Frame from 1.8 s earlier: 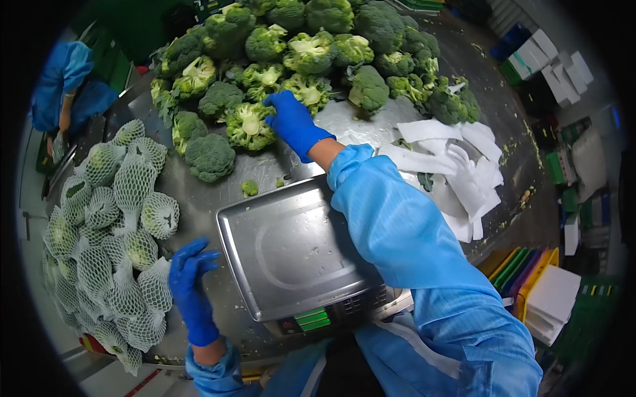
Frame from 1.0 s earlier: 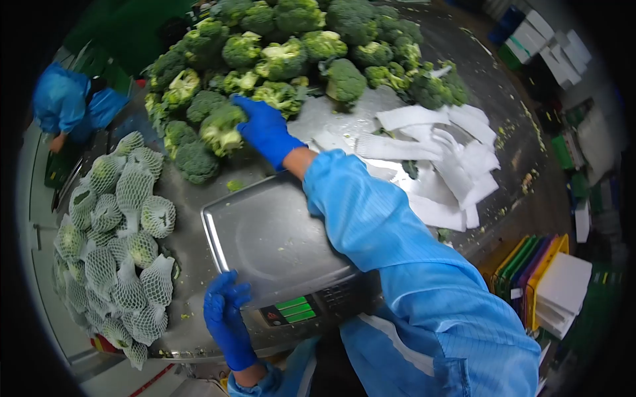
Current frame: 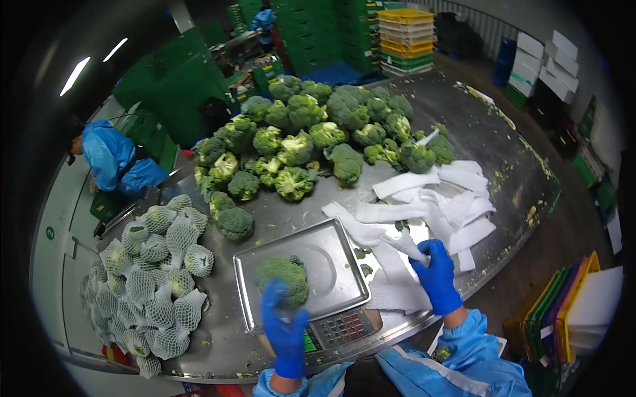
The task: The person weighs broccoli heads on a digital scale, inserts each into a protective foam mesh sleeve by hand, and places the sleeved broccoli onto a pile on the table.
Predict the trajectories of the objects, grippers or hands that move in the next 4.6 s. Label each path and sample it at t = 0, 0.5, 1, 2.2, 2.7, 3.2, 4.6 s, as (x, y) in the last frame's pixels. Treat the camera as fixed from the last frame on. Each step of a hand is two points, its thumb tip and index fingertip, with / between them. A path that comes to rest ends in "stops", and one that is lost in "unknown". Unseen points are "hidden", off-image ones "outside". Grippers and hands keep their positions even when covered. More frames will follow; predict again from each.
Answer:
broccoli head: (282, 280) (282, 280) (282, 280) (276, 285) (273, 339) (160, 330) hidden
white foam mesh sleeve: (405, 245) (350, 341) (395, 334) (287, 305) (262, 348) (154, 331) hidden
left hand: (307, 308)/(278, 284) (341, 315)/(339, 304) (356, 308)/(349, 289) (247, 295)/(253, 286) (255, 336)/(270, 325) (174, 331)/(160, 322) (226, 218)/(226, 217)
right hand: (410, 262)/(420, 253) (344, 309)/(337, 278) (355, 296)/(349, 277) (298, 278)/(297, 271) (269, 303)/(258, 311) (239, 330)/(236, 337) (321, 283)/(318, 274)

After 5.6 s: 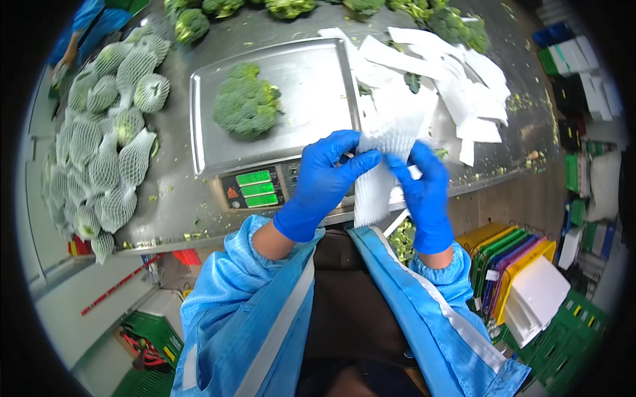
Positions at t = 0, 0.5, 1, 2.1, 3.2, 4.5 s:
broccoli head: (245, 101) (245, 101) (245, 101) (208, 164) (47, 135) hidden
broccoli head: (191, 26) (191, 26) (191, 26) (191, 26) (191, 26) (187, 50)
white foam mesh sleeve: (383, 164) (395, 241) (387, 203) (204, 216) (45, 133) hidden
white foam mesh sleeve: hidden hidden hidden (400, 138) (400, 138) (388, 117)
left hand: (376, 168)/(369, 139) (365, 167)/(357, 124) (258, 146)/(275, 146) (166, 150)/(184, 135) (42, 165)/(44, 148) (190, 69)/(186, 26)
right hand: (390, 163)/(402, 139) (373, 135)/(372, 117) (336, 195)/(334, 165) (240, 200)/(229, 173) (251, 158)/(245, 169) (391, 106)/(405, 89)

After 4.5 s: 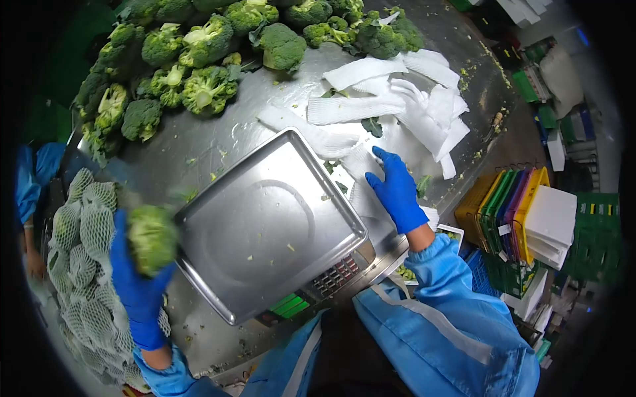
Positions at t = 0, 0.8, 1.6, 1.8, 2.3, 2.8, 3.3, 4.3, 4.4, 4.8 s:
broccoli head: (149, 239) (312, 230) (312, 230) (312, 230) (312, 230) (312, 230) (306, 242) (286, 307) (276, 271) (125, 334)
white foam mesh sleeve: (366, 177) (378, 219) (442, 239) (449, 257) (454, 242) (390, 295) (313, 264) (300, 284) (294, 257) (128, 319)
left hand: (167, 259)/(128, 216) (345, 276)/(362, 250) (409, 261)/(408, 235) (418, 261)/(391, 223) (424, 276)/(412, 260) (380, 293)/(382, 278) (266, 262)/(270, 242) (229, 330)/(206, 305) (222, 347)/(185, 314) (134, 366)/(126, 342)
right hand: (370, 176)/(376, 152) (397, 221)/(404, 200) (444, 208)/(436, 188) (409, 241)/(404, 229) (445, 208)/(426, 213) (423, 250)/(402, 251) (349, 237)/(340, 210) (306, 286)/(284, 284) (294, 265)/(273, 262) (212, 351)/(192, 331)

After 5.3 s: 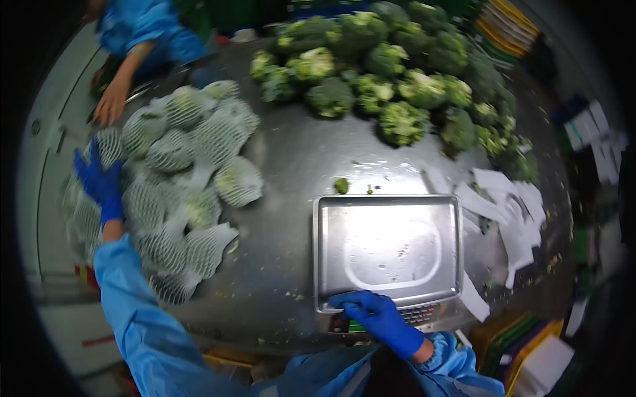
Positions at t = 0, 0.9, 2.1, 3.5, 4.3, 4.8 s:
broccoli head: (422, 89) (422, 89) (428, 255) (412, 249) stops
white foam mesh sleeve: (474, 300) (474, 300) (484, 288) (499, 330) (441, 344) (408, 273)
left hand: (114, 157)/(94, 139) (399, 145)/(398, 114) (465, 273)/(474, 256) (481, 307)/(472, 285) (426, 324)/(428, 311) (367, 260)/(372, 250)
right hand: (350, 306)/(341, 298) (423, 275)/(418, 264) (491, 292)/(498, 280) (475, 290)/(477, 276) (476, 292)/(459, 289) (456, 256)/(458, 238)

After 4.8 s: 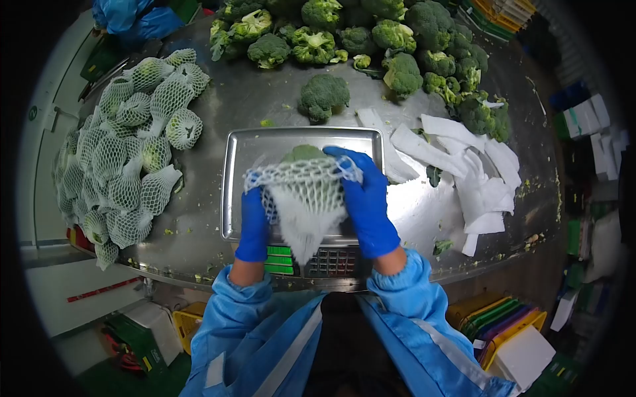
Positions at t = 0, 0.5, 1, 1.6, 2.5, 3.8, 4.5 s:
broccoli head: (304, 179) (314, 272) (304, 265) (283, 211) (200, 44) stops
broccoli head: (324, 96) (324, 96) (324, 96) (324, 96) (324, 96) (312, 173) (295, 169)
white foam mesh sleeve: (304, 203) (306, 276) (305, 267) (282, 213) (200, 44) stops
white foam mesh sleeve: (388, 149) (388, 149) (388, 149) (388, 149) (388, 149) (419, 160) (359, 255)
left hand: (262, 186)/(274, 180) (274, 258)/(292, 236) (255, 240)/(267, 234) (222, 202)/(253, 188) (183, 65)/(198, 59) (363, 209)/(348, 140) (365, 259)/(381, 258)
right hand: (336, 178)/(334, 155) (370, 229)/(337, 230) (325, 242)/(310, 234) (309, 212)/(309, 184) (317, 192)/(309, 187) (439, 202)/(445, 193) (422, 238)/(430, 215)

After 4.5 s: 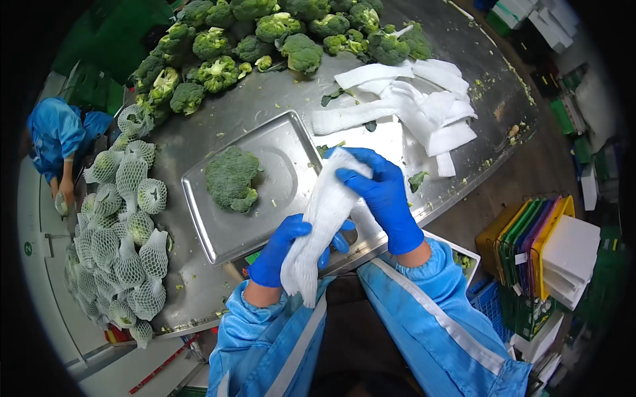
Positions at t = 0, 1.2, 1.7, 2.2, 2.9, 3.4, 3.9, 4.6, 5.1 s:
broccoli head: (234, 179) (234, 179) (234, 179) (231, 202) (250, 270) (265, 249) (160, 245) (94, 220) (78, 203)
white foam mesh sleeve: (320, 223) (265, 287) (260, 238) (244, 236) (255, 266) (272, 250) (164, 241) (97, 222) (78, 203)
left hand: (304, 219)/(332, 215) (239, 239)/(249, 227) (216, 221)/(215, 216) (198, 205)/(219, 195) (214, 227)/(243, 225) (213, 226)/(225, 216) (145, 262)/(149, 240) (89, 240)/(88, 220) (90, 237)/(96, 216)
right hand: (346, 174)/(348, 151) (267, 244)/(260, 248) (266, 215)/(262, 198) (243, 191)/(240, 184) (271, 221)/(264, 226) (282, 220)/(269, 228) (205, 238)/(209, 221) (221, 236)/(220, 235) (219, 237)/(216, 234)

